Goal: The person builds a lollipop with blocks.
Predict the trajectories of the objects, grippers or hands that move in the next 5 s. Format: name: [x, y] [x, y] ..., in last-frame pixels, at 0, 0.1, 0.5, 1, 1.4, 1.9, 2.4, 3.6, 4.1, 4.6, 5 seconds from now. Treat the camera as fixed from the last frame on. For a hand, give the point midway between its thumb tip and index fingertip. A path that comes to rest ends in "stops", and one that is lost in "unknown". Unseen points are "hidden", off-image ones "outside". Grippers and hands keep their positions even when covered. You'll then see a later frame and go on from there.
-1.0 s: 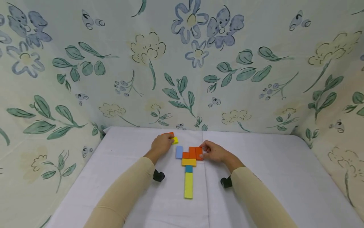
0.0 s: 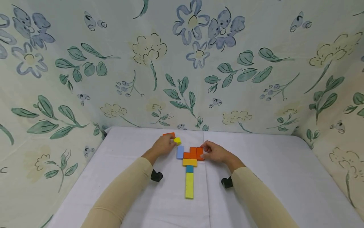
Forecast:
small yellow cube block: [177, 141] [180, 141] [186, 146] [187, 147] stops
red-orange rectangular block: [169, 134] [169, 134] [169, 134] [169, 134] [169, 134] [169, 134] [169, 134] [169, 136] [178, 137] [190, 143] [190, 143]
left hand: [178, 142] [180, 142] [188, 147] [189, 149] [189, 150] [184, 147] [183, 149] [167, 138] [176, 139] [187, 143] [188, 143]

